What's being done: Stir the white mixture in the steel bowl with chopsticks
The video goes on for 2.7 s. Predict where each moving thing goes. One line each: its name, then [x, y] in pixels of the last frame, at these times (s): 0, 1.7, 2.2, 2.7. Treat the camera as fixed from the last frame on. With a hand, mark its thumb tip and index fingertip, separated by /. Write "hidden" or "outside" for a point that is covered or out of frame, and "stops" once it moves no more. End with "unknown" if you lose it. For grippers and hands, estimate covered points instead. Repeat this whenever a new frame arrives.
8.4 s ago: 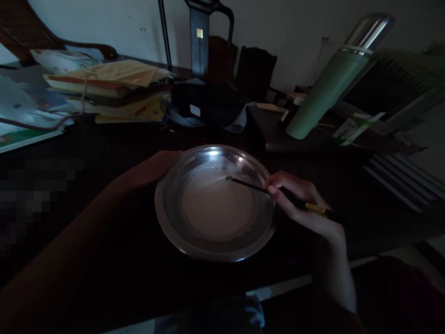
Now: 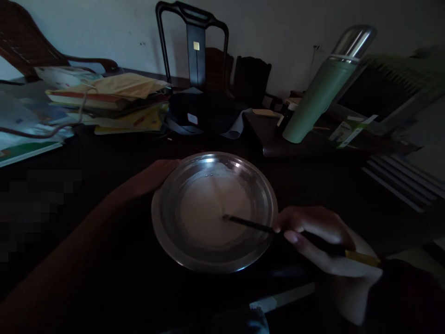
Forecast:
pair of black chopsticks with gold ends: [289, 235] [260, 216] [259, 215] [269, 230]
right hand: [277, 228]/[282, 243] [256, 212]/[261, 223] [263, 215]/[269, 227] [272, 225]/[276, 239]

